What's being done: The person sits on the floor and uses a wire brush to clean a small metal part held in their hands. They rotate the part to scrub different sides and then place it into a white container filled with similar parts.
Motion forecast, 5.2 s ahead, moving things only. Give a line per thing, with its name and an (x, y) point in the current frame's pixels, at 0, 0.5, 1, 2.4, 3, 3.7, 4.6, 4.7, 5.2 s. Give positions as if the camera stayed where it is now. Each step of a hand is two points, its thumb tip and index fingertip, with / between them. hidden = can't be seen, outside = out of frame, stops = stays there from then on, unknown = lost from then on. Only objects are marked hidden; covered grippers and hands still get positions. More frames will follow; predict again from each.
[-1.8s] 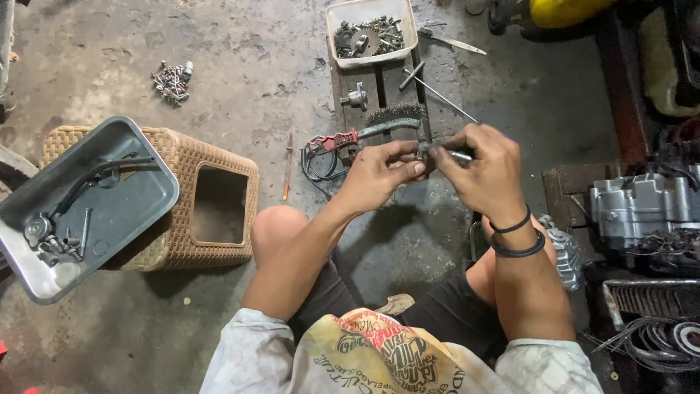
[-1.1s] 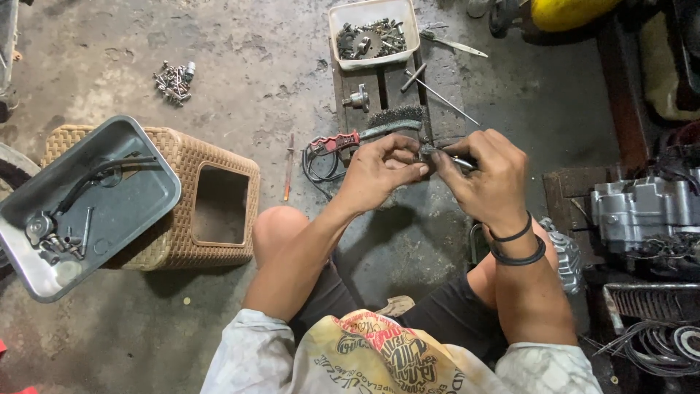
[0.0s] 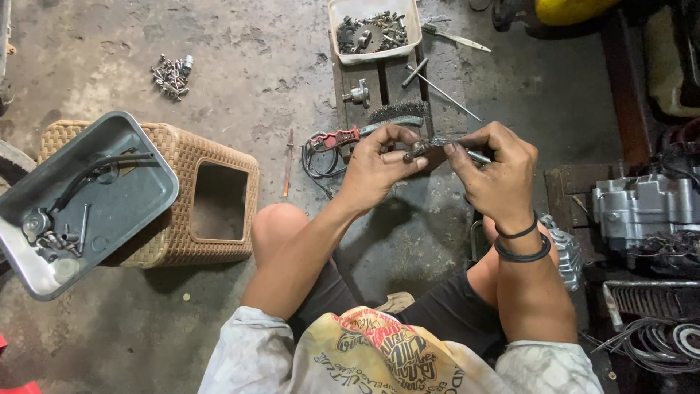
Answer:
small piece of gray sandpaper: (440, 141) (432, 146) (429, 157) (436, 152) (428, 163) (434, 164) (439, 148) (431, 155) (430, 156)
short steel shaft: (479, 156) (472, 160) (471, 167) (479, 163) (470, 171) (480, 169) (482, 160) (470, 166) (468, 165)
right hand: (455, 141)/(461, 145) (444, 144)/(453, 148) (441, 154)/(447, 155) (451, 151)/(458, 153) (437, 161)/(444, 165) (447, 161)/(456, 165) (454, 148)/(462, 154) (439, 156)/(447, 160) (436, 154)/(446, 156)

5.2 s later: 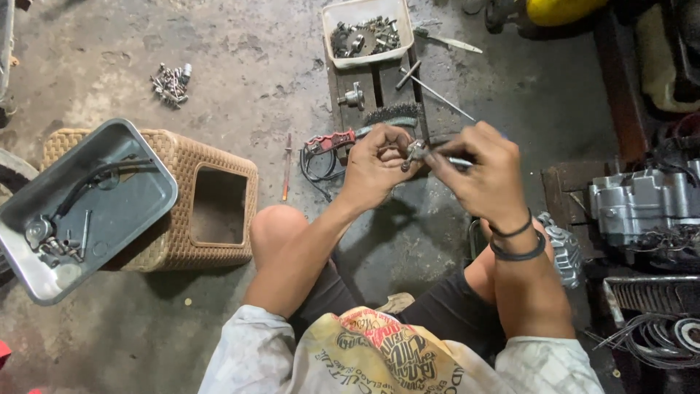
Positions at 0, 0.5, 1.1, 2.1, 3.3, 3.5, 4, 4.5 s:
small piece of gray sandpaper: (422, 154) (420, 149) (428, 141) (419, 152) (434, 141) (431, 141) (430, 140) (412, 154)
short steel shaft: (459, 162) (457, 159) (466, 152) (459, 161) (478, 152) (475, 152) (475, 153) (446, 166)
left hand: (421, 160)/(408, 146) (421, 157)/(407, 146) (421, 160)/(405, 147) (418, 157)/(404, 147) (418, 155)/(413, 133) (417, 156)/(405, 138) (416, 156)/(401, 139) (411, 156)/(394, 142)
right hand: (428, 152)/(437, 154) (431, 150)/(442, 154) (444, 140)/(452, 147) (428, 152)/(439, 157) (449, 140)/(459, 143) (448, 139)/(456, 144) (443, 139)/(453, 144) (420, 153)/(427, 156)

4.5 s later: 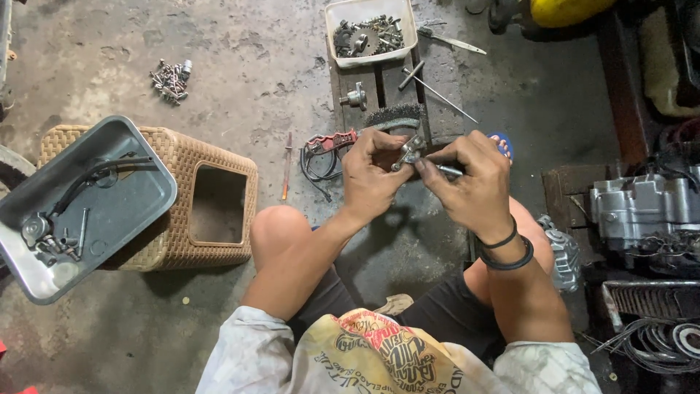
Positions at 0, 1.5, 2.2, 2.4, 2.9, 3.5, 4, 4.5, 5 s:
small piece of gray sandpaper: (415, 158) (424, 146) (427, 146) (425, 143) (427, 142) (418, 157) (416, 153) (413, 157) (417, 153)
short steel shaft: (450, 170) (462, 160) (462, 161) (458, 157) (462, 156) (451, 166) (451, 164) (447, 167) (454, 163)
right hand: (423, 156)/(430, 159) (440, 149)/(451, 153) (439, 148)/(451, 153) (440, 146)/(449, 149) (440, 148)/(450, 150) (426, 158)/(438, 161) (425, 154)/(436, 157) (423, 158)/(437, 162) (428, 157)/(440, 157)

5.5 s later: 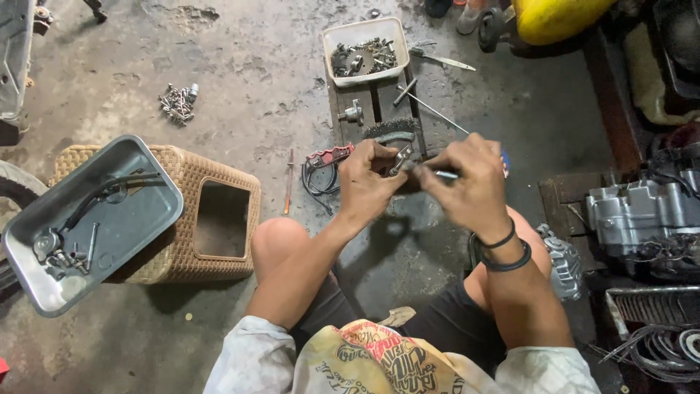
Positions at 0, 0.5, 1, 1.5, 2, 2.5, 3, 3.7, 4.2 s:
small metal rocker arm: (400, 160) (402, 161) (415, 170) (437, 190) (473, 205) (497, 208) (513, 205) (477, 215) (471, 211)
small piece of gray sandpaper: (410, 166) (411, 164) (455, 135) (459, 155) (502, 164) (523, 158) (548, 157) (503, 157) (493, 161)
left hand: (406, 167)/(392, 153) (405, 166)/(391, 153) (422, 173)/(409, 156) (444, 198)/(433, 180) (475, 220)/(465, 194) (489, 214)/(489, 190) (504, 212)/(502, 198) (469, 226)/(470, 208) (464, 224)/(461, 201)
right hand: (420, 169)/(431, 170) (421, 166)/(431, 167) (467, 135)/(467, 144) (468, 156)/(469, 161) (521, 168)/(512, 170) (543, 163)/(531, 168) (565, 161)/(556, 165) (524, 163)/(514, 166) (510, 165)/(502, 169)

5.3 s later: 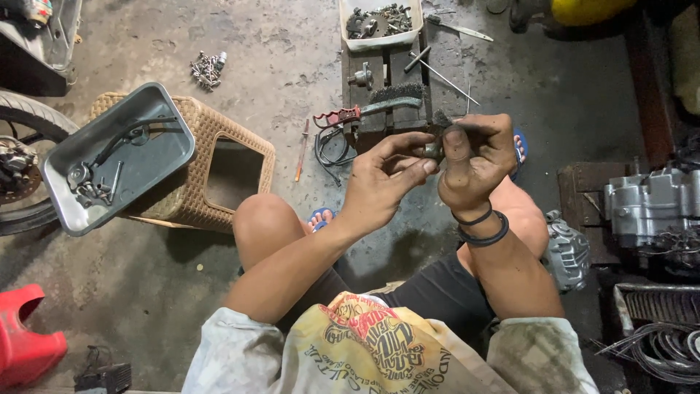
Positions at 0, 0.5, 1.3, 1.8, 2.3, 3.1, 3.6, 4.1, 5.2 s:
small metal rocker arm: (433, 150) (413, 149) (387, 133) (379, 132) (386, 125) (379, 132) stops
small piece of gray sandpaper: (442, 120) (422, 125) (385, 113) (392, 115) (392, 117) (385, 127) stops
left hand: (429, 162)/(426, 133) (409, 161)/(406, 138) (391, 145)/(384, 121) (382, 141)/(375, 123) (381, 133)/(378, 127) (378, 140)/(370, 141) stops
right hand: (459, 124)/(461, 126) (441, 124)/(443, 124) (401, 108)/(403, 107) (402, 108)/(405, 104) (399, 115)/(410, 115) (388, 126)/(401, 127) (385, 128)/(397, 128) (384, 126)/(395, 129) (386, 124)/(399, 124)

